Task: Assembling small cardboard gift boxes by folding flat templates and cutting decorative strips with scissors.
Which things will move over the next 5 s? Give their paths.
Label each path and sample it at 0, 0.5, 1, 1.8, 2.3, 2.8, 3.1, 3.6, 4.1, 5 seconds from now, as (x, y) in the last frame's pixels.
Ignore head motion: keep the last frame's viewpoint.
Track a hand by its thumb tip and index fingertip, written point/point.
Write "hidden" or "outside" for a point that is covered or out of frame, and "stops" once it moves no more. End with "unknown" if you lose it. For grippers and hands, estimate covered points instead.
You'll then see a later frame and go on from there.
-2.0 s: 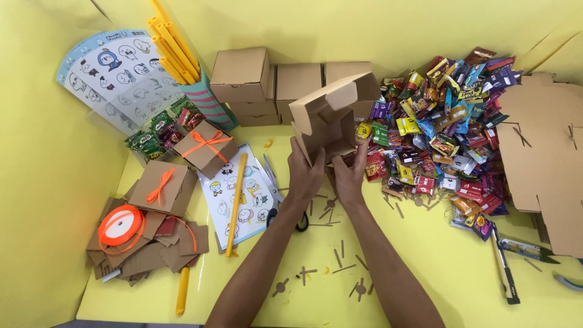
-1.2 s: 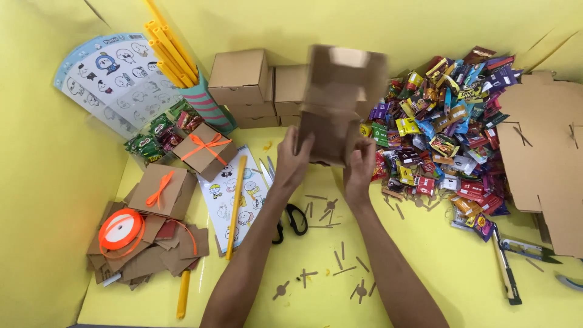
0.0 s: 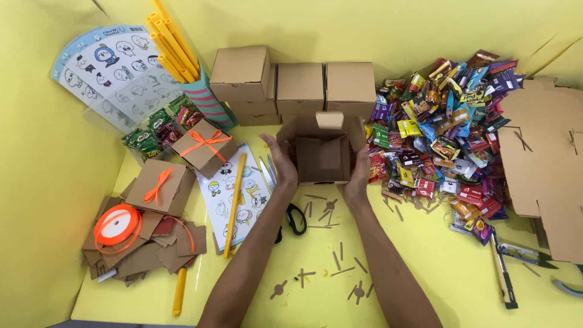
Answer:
open brown cardboard box: (322, 150) (320, 154) (320, 137) (316, 139) (317, 135) (312, 135) (312, 134) (307, 135) stops
yellow straw: (234, 205) (234, 205) (234, 205) (234, 205) (234, 205) (234, 205) (234, 205) (234, 205) (232, 200) (218, 175)
black-handled scissors: (288, 210) (288, 210) (288, 210) (288, 210) (288, 210) (288, 210) (288, 210) (288, 210) (288, 210) (265, 209)
left hand: (260, 141)/(276, 128) (267, 137)/(292, 130) (285, 123)/(295, 119) (296, 151)/(296, 141) (294, 136)/(288, 129) (287, 139)/(284, 133) (288, 136)/(286, 129) (243, 127)/(245, 122) (243, 167)/(238, 165) (247, 124)/(245, 122)
right hand: (367, 146)/(360, 135) (364, 149)/(363, 136) (362, 150)/(354, 133) (346, 142)/(349, 129) (338, 146)/(344, 127) (332, 144)/(340, 125) (333, 142)/(340, 124) (350, 138)/(360, 122) (263, 191)/(282, 201) (275, 225)/(295, 225)

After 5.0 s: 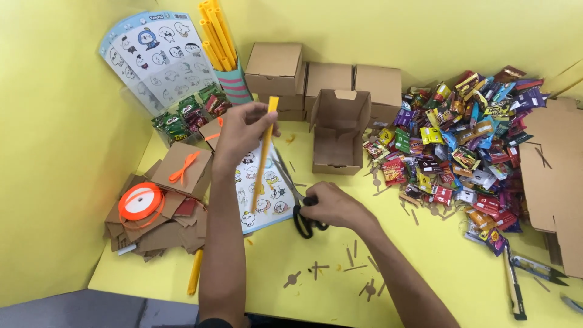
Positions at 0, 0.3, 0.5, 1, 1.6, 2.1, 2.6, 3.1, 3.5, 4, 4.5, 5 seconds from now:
yellow straw: (263, 155) (254, 137) (276, 95) (292, 107) (303, 112) (247, 162) (248, 161) (250, 163) (250, 165) (253, 169) (255, 168) (249, 167)
black-handled scissors: (297, 194) (300, 172) (305, 160) (332, 134) (342, 136) (334, 154) (337, 156) (338, 157) (337, 159) (335, 169) stops
left hand: (281, 114)/(278, 112) (270, 99)/(274, 96) (271, 97)/(276, 99) (293, 118)/(286, 112) (302, 119)/(304, 110) (315, 130)/(320, 130) (320, 138)/(325, 134) (324, 139)/(327, 135) (320, 140)/(325, 150) (320, 151)/(322, 159) (321, 156)/(321, 163) (314, 143)/(318, 148)
right hand: (297, 215)/(315, 217) (307, 185)/(317, 193) (310, 171)/(316, 179) (346, 161)/(323, 135) (326, 167)/(328, 136) (326, 173)/(323, 156) (343, 170)/(328, 176) (328, 170)/(331, 178) (328, 173)/(334, 185) (326, 181)/(331, 199) (326, 187)/(332, 202) (321, 180)/(327, 190)

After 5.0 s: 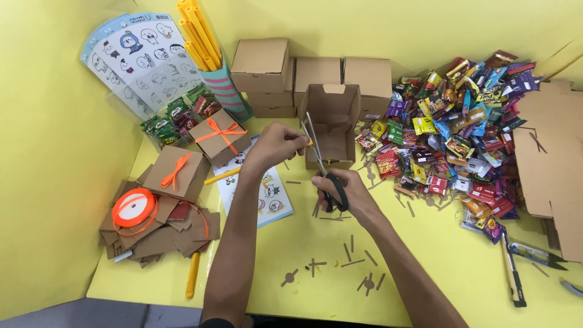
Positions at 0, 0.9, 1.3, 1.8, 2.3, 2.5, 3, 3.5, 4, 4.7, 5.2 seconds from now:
left hand: (303, 142)/(308, 146) (306, 149)/(310, 158) (307, 153)/(309, 160) (301, 145)/(306, 149) (305, 144)/(311, 143) (304, 145)/(310, 144) (305, 152)/(310, 158) (300, 140)/(305, 143) (310, 146)/(315, 147) (302, 156)/(306, 163) (304, 140)/(309, 142)
right hand: (311, 180)/(318, 189) (313, 182)/(322, 199) (312, 188)/(321, 205) (313, 179)/(321, 191) (311, 180)/(318, 193) (310, 179)/(320, 195) (312, 186)/(321, 203) (317, 177)/(320, 185) (314, 184)/(318, 189) (313, 186)/(323, 204) (312, 182)/(315, 185)

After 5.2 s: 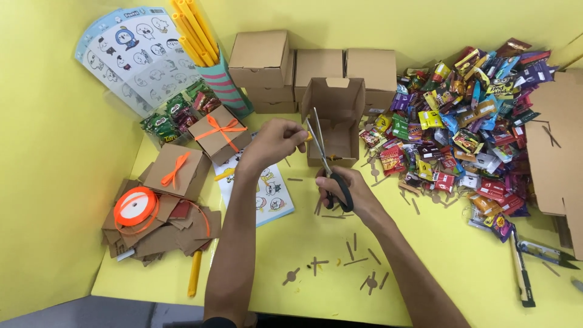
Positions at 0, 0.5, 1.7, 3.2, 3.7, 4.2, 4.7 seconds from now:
left hand: (304, 136)/(310, 139) (310, 145)/(313, 148) (304, 142)/(309, 144) (312, 148)/(316, 148) (310, 136)/(314, 138) (311, 144)/(316, 143) (311, 148)/(316, 146)
right hand: (313, 180)/(316, 182) (315, 181)/(326, 198) (317, 183)/(323, 193) (321, 186)/(330, 194) (320, 181)/(326, 187) stops

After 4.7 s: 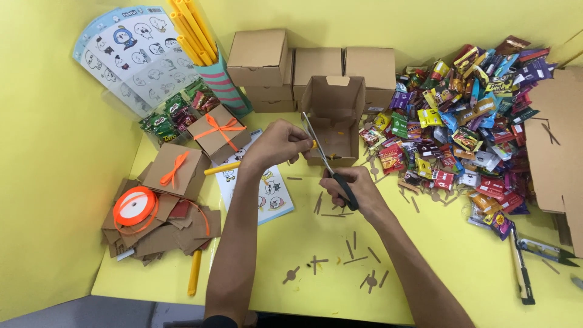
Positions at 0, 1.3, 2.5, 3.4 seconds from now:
open brown cardboard box: (334, 121) (334, 121) (336, 119) (336, 152)
yellow straw: (233, 166) (270, 161) (245, 200) (245, 200)
black-handled scissors: (328, 167) (293, 187) (299, 198) (299, 198)
left hand: (309, 147)/(314, 145) (273, 133)/(265, 132) (327, 110)/(318, 91) (318, 133)/(325, 130)
right hand: (319, 184)/(324, 186) (303, 202)/(302, 200) (356, 122)/(354, 118) (356, 137)/(367, 134)

